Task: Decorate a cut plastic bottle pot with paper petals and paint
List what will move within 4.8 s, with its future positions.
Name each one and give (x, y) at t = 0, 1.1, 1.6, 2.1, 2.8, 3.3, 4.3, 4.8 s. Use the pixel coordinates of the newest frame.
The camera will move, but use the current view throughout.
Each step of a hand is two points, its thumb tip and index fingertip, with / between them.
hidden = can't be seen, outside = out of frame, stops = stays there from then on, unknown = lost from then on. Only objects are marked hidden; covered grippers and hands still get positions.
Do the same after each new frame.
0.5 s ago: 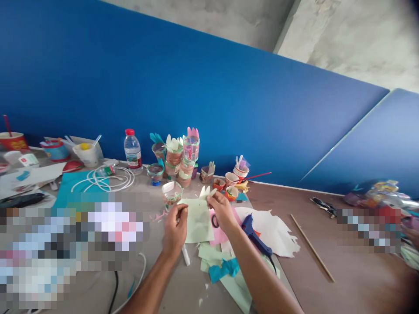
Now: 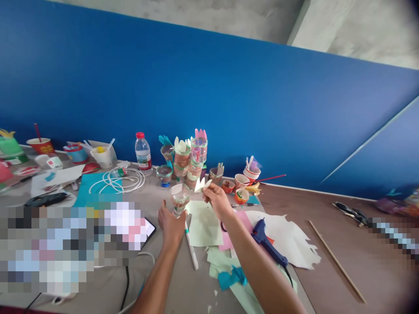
cut plastic bottle pot: (180, 198) (177, 191) (188, 193) (191, 195) (194, 198) (199, 200) (201, 202) (202, 203)
pale green paper petal cutout: (202, 185) (205, 226) (214, 224) hidden hidden hidden hidden hidden
blue hot glue gun: (265, 240) (265, 240) (265, 240) (265, 240) (263, 236) (283, 244) (233, 223) (232, 223)
left hand: (183, 210)/(166, 199) (183, 204)/(176, 200) (194, 207)/(187, 203) (196, 209)/(189, 203) (201, 213)/(198, 202) (205, 216)/(204, 207) (206, 219)/(205, 208) (207, 219)/(207, 209)
right hand: (203, 189)/(205, 192) (209, 224)/(215, 225) (214, 216)/(219, 216) (226, 217)/(225, 213) (265, 246)/(266, 239) (271, 259)/(269, 240) (225, 229)/(226, 231) (222, 229)/(226, 234)

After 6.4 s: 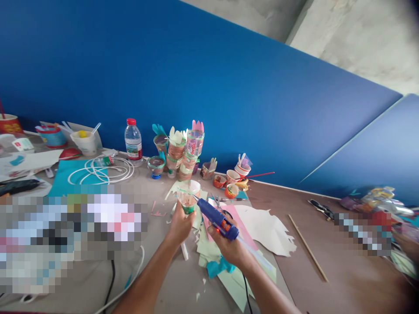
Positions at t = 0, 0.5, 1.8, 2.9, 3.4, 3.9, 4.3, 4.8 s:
blue hot glue gun: (218, 219) (219, 217) (224, 212) (225, 214) (227, 214) (229, 215) (230, 216) (226, 213)
right hand: (208, 227)/(214, 230) (209, 225)/(214, 227) (215, 217)/(219, 223) (215, 220)/(218, 226) unknown

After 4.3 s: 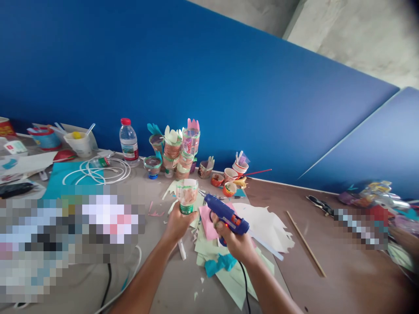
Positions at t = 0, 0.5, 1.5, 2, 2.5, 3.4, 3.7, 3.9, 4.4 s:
cut plastic bottle pot: (187, 195) (185, 193) (186, 193) (187, 192) (186, 192) (188, 192) (188, 192) (187, 191) (178, 189)
blue hot glue gun: (227, 215) (221, 213) (212, 209) (218, 206) (228, 212) (240, 220) (240, 221) (240, 223) (246, 226)
left hand: (195, 211)/(191, 202) (191, 209)/(188, 201) (190, 209)/(188, 203) (192, 209)/(190, 202) (191, 209)/(189, 202) (193, 209)/(191, 201) (192, 209)/(190, 201) (192, 208)/(190, 200) (186, 204)/(181, 198)

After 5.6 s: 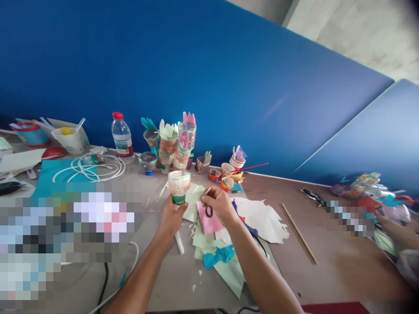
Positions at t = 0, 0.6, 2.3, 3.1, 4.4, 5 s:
cut plastic bottle pot: (179, 187) (187, 188) (188, 190) (188, 189) (193, 186) (182, 186)
pale green paper petal cutout: (202, 196) (197, 179) (195, 177) (196, 177) (185, 168) (178, 169)
left hand: (186, 202)/(182, 193) (191, 206)/(189, 196) (193, 207)/(193, 196) (193, 207)/(191, 197) (188, 198)/(191, 193) (191, 204)/(187, 199)
right hand: (202, 197)/(203, 195) (200, 181)/(200, 179) (199, 180)/(206, 167) (192, 183)/(209, 164) (193, 208)/(193, 199) (199, 208)/(198, 199)

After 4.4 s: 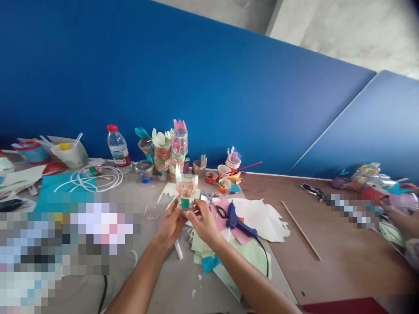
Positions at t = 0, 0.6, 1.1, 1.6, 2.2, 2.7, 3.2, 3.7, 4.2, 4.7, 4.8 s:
cut plastic bottle pot: (187, 191) (177, 192) (174, 188) (177, 192) (183, 194) stops
pale green paper sheet with cut edge: (174, 195) (174, 195) (163, 203) (161, 201) stops
left hand: (183, 203)/(187, 198) (187, 208)/(184, 204) (180, 206)/(168, 194) (180, 209)/(170, 197) (180, 210)/(168, 197) (181, 212)/(168, 197) (172, 204)/(176, 200) (185, 216)/(191, 201) (197, 222)/(202, 214) (200, 228)/(205, 219) (200, 228)/(204, 218)
right hand: (189, 212)/(189, 204) (195, 212)/(194, 203) (225, 232)/(213, 233) (210, 231)/(207, 227) (202, 233)/(204, 227) (203, 233)/(205, 219) (204, 234)/(205, 221) (214, 212)/(213, 207) (209, 210)/(211, 209) (210, 212)/(215, 206) (210, 213)/(216, 207)

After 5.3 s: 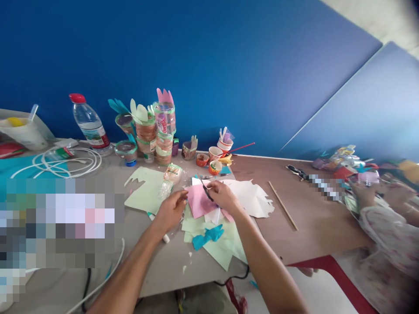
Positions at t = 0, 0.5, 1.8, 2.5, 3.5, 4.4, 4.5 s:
black-handled scissors: (206, 189) (189, 196) (206, 179) (204, 180) (207, 179) (203, 181) (203, 181)
left hand: (185, 200)/(189, 192) (192, 200)/(192, 186) (183, 214)/(185, 212) (174, 205)/(177, 206) (177, 207)/(181, 207) (176, 201)/(184, 195) (179, 201)/(186, 193)
right hand: (207, 191)/(206, 189) (187, 205)/(188, 192) (202, 189)/(203, 178) (202, 191)/(201, 183) (205, 189)/(204, 179) stops

